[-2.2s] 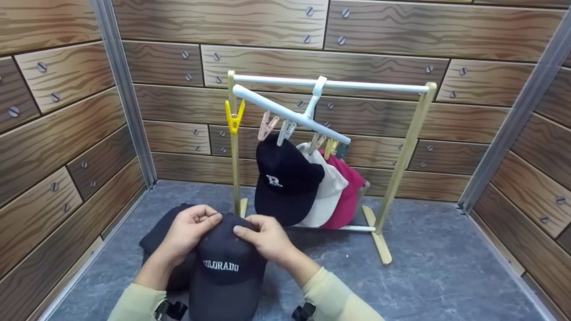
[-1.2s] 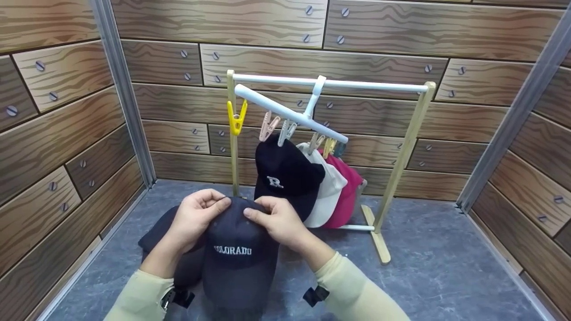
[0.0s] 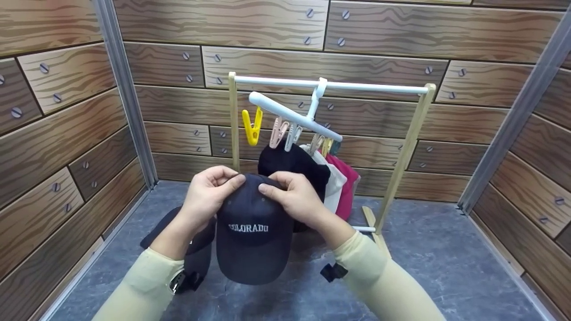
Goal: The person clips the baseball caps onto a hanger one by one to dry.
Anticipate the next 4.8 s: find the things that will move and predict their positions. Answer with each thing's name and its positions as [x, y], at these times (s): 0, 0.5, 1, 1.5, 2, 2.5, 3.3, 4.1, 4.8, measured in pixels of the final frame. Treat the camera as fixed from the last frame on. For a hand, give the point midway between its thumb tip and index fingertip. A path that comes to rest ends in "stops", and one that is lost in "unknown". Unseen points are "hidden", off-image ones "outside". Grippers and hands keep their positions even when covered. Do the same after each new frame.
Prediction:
dark navy COLORADO baseball cap: [253, 229] [259, 221] [265, 215] [269, 210] [272, 208] [273, 208] stops
left hand: [254, 184] [260, 176] [266, 169] [270, 164] [273, 160] [275, 161] stops
right hand: [269, 192] [275, 184] [281, 177] [286, 172] [289, 169] [289, 158] [297, 141] stops

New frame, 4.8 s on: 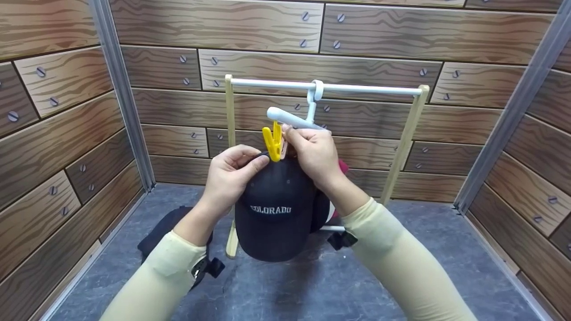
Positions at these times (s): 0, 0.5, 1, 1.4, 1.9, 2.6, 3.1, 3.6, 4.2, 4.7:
dark navy COLORADO baseball cap: [274, 208] [278, 207] [282, 205] [284, 207] [290, 208] [300, 207] [303, 211] [305, 210] [311, 213] [316, 213]
pale blue hanger with clips: [302, 123] [303, 124] [304, 125] [305, 126] [308, 128] [317, 131] stops
left hand: [276, 164] [278, 161] [280, 162] [281, 163] [285, 170] [288, 186] [287, 194] [289, 200] [295, 208] [298, 217]
right hand: [292, 144] [293, 145] [295, 147] [299, 151] [303, 153] [315, 168] [323, 176] [335, 183] [345, 195] [352, 207]

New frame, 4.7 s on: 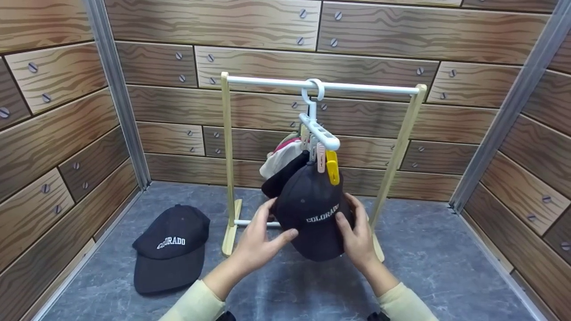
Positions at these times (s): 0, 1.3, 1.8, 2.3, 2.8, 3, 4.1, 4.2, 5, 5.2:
dark navy COLORADO baseball cap: [312, 212] [305, 209] [298, 207] stops
left hand: [295, 215] [300, 233] [300, 242] [291, 245] [277, 243] [270, 242] [241, 227] [238, 226] [218, 218] [212, 217]
right hand: [348, 206] [338, 230] [328, 245] [324, 249] [310, 258] [305, 260] [280, 258] [277, 258] [253, 256] [248, 255]

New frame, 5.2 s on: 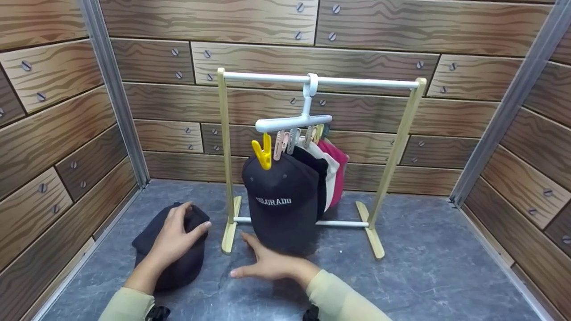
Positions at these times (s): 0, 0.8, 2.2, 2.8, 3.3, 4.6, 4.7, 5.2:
dark navy COLORADO baseball cap: [170, 246] [173, 247] [175, 247] [181, 252] [181, 255] [179, 261] [180, 262] [185, 264]
left hand: [211, 214] [188, 215] [181, 224] [188, 230] [186, 230] [187, 230] [188, 229] [197, 225]
right hand: [247, 252] [226, 245] [212, 250] [214, 252] [216, 248] [223, 239] stops

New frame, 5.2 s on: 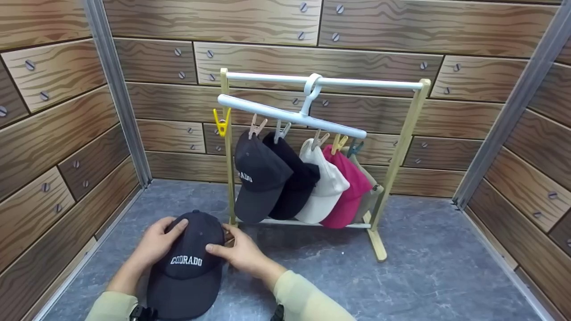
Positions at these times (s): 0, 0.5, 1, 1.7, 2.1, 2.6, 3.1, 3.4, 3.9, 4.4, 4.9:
dark navy COLORADO baseball cap: [186, 265] [189, 269] [193, 275] [199, 276] [202, 275] [206, 274] [206, 273] [207, 270] [207, 267] [205, 262] [206, 254]
left hand: [199, 225] [202, 229] [205, 235] [204, 235] [206, 232] [208, 232] [206, 229] [207, 226] [207, 223] [206, 215] [206, 206]
right hand: [226, 238] [222, 244] [221, 246] [225, 243] [227, 243] [229, 241] [230, 239] [230, 237] [231, 236] [229, 229] [229, 220]

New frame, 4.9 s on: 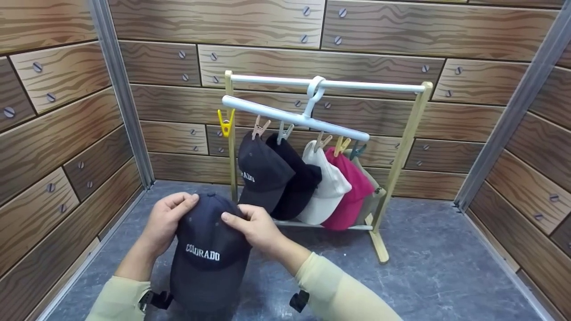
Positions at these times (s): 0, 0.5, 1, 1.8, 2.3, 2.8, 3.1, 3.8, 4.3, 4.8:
dark navy COLORADO baseball cap: [209, 255] [209, 244] [213, 233] [215, 218] [216, 213] [216, 206] [217, 203] [221, 197] stops
left hand: [210, 207] [210, 197] [212, 188] [215, 173] [216, 168] [215, 162] [215, 159] [216, 154] stops
right hand: [232, 221] [233, 210] [237, 200] [240, 188] [242, 184] [242, 177] [244, 174] [244, 161] [243, 148] [240, 135]

